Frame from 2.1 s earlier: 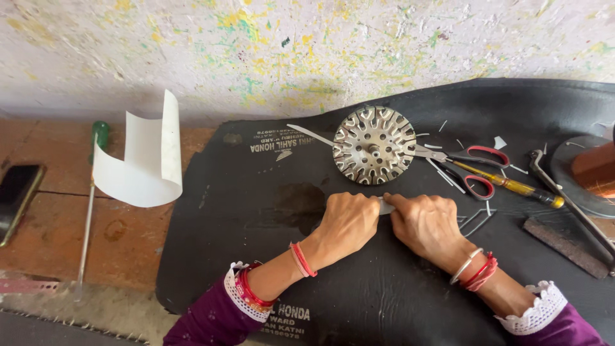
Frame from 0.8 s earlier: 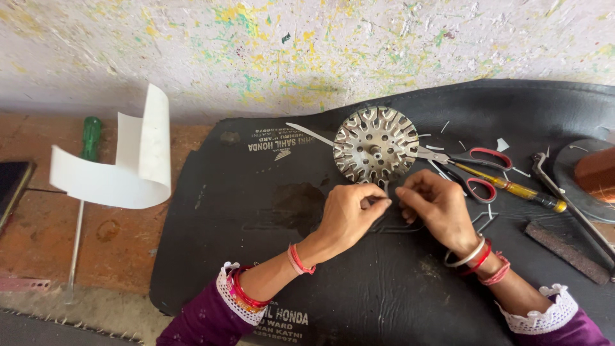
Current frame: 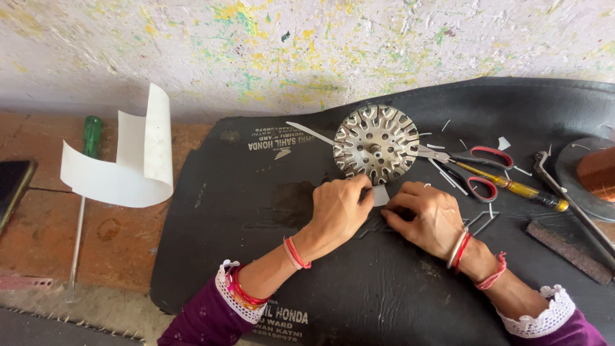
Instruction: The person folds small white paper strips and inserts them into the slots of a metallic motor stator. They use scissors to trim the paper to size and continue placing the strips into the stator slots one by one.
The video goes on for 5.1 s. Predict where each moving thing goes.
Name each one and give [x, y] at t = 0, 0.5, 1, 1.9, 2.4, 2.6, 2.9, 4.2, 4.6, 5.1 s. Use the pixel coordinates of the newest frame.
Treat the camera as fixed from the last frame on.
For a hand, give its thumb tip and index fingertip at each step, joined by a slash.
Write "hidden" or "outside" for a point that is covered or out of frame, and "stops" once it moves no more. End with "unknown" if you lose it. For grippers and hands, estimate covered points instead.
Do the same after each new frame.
small white paper piece: [380, 195] [380, 201] [370, 215] [374, 204] [380, 204] stops
left hand: [373, 190]/[366, 193] [380, 204]/[379, 206] [364, 189]/[358, 195] [367, 198]/[365, 194] [372, 197]/[369, 196] [372, 198]/[369, 196] [374, 201]/[371, 190] [372, 204]/[369, 201] [370, 210]/[368, 209] [370, 213]/[367, 213]
right hand: [385, 213]/[391, 206] [395, 208]/[387, 190] [384, 215]/[379, 197] [377, 218]/[381, 192] [384, 217]/[380, 186] [382, 216]/[379, 192] stops

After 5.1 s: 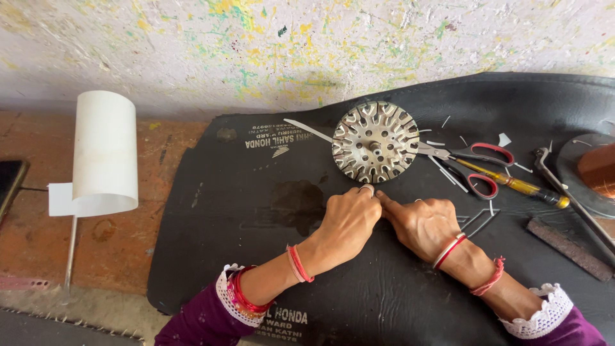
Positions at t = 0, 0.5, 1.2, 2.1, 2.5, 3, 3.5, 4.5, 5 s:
small white paper piece: [379, 205] [377, 204] [387, 198] [384, 200] [388, 200] [385, 195] [384, 195] [395, 180] [387, 186]
left hand: [369, 213]/[367, 213] [373, 209]/[369, 204] [385, 195]/[383, 195] [382, 196]/[387, 192] [386, 195]/[392, 192] [382, 188]/[387, 186] [380, 190]/[383, 184] [389, 196]/[391, 180] [381, 188]/[382, 184]
right hand: [392, 214]/[379, 192] [384, 211]/[379, 197] [389, 210]/[391, 188] [393, 197]/[393, 190] [395, 193]/[396, 189] [398, 187]/[394, 183] [396, 194]/[396, 185] [406, 179]/[404, 179] [398, 187]/[394, 188]

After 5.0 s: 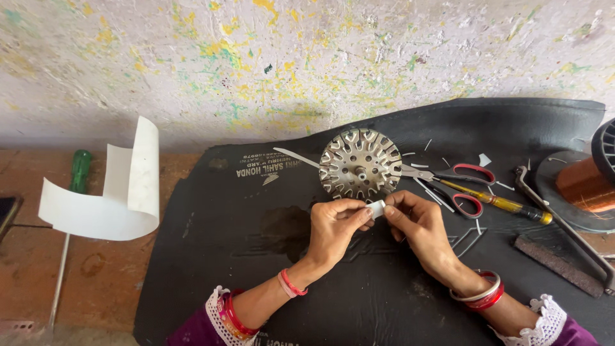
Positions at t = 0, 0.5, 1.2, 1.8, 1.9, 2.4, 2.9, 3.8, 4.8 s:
small white paper piece: [376, 209] [377, 211] [385, 213] [378, 214] [376, 212] [378, 214] [378, 218] [373, 205] [431, 222]
yellow-handled screwdriver: [505, 204] [505, 204] [505, 204] [505, 204] [505, 204] [505, 204] [505, 204] [505, 204] [548, 235]
left hand: [370, 210]/[371, 207] [369, 213]/[371, 210] [380, 217]/[379, 215] [377, 220]/[376, 225] [375, 219]/[374, 226] [378, 221]/[375, 228] [379, 224]/[374, 229] [368, 207]/[368, 208] [432, 228]/[431, 214]
right hand: [387, 209]/[383, 209] [387, 209]/[383, 203] [394, 206]/[390, 205] [388, 209]/[384, 207] [393, 204]/[383, 203] [385, 215]/[383, 213] [384, 213]/[381, 212] [448, 171]/[443, 164] [457, 193]/[461, 187]

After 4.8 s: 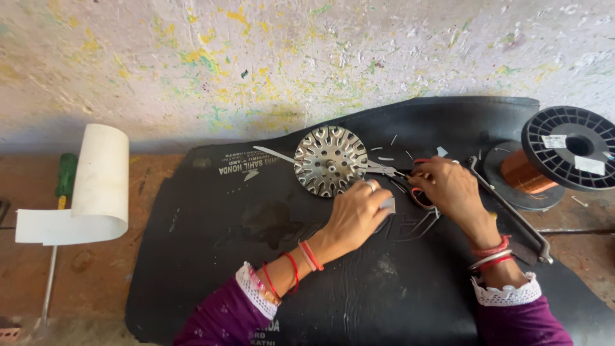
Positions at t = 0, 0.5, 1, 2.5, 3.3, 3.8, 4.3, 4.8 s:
small white paper piece: [388, 205] [388, 196] [382, 194] [377, 199] stops
yellow-handled screwdriver: [483, 210] [486, 216] [499, 215] [468, 210] [461, 205] [461, 201] [460, 203] [463, 210]
red and black scissors: [392, 172] [392, 176] [404, 160] stops
left hand: [389, 210]/[388, 197] [385, 214]/[383, 201] [378, 213]/[378, 200] [370, 221]/[363, 221] stops
right hand: [412, 179]/[416, 174] [415, 181]/[422, 182] [426, 174]/[434, 173] [403, 198]/[398, 191] [396, 201]/[393, 195] [396, 194]/[390, 189] [395, 201]/[390, 198] [396, 202]/[390, 198]

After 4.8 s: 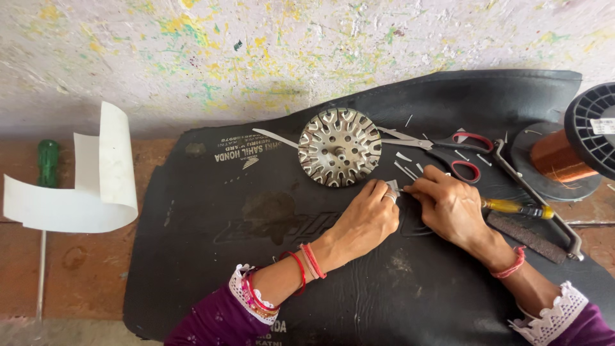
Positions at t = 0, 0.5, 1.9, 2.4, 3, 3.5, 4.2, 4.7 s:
yellow-handled screwdriver: [502, 206] [500, 204] [500, 211] [499, 208] [506, 216] stops
left hand: [385, 213]/[381, 209] [387, 213]/[382, 208] [389, 215]/[383, 210] [389, 215]/[382, 214] [382, 200]/[386, 196] [411, 198]/[396, 190] [392, 195]/[392, 192] [391, 191]/[389, 186]
right hand: [418, 194]/[411, 189] [416, 189]/[410, 186] [417, 193]/[408, 189] [416, 189]/[409, 186] [428, 187]/[423, 177] [432, 186]/[427, 177] [428, 188]/[423, 179] [424, 191]/[421, 183]

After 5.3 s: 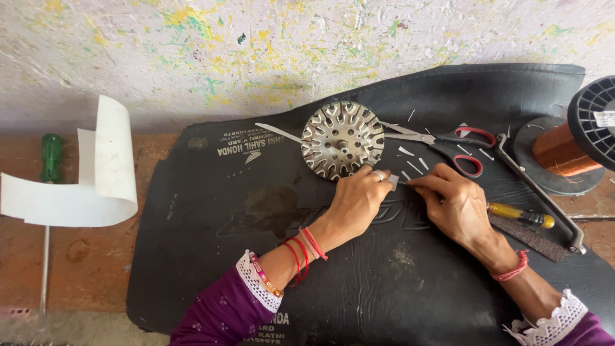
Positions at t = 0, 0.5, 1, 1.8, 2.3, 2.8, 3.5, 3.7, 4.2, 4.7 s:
right hand: [418, 189]/[412, 182] [415, 188]/[410, 182] [414, 190]/[408, 184] [415, 193]/[404, 186] [420, 192]/[408, 183] [417, 193]/[409, 189] [418, 202]/[409, 198] [415, 201]/[408, 199] [417, 197]/[408, 192] [418, 192]/[410, 189]

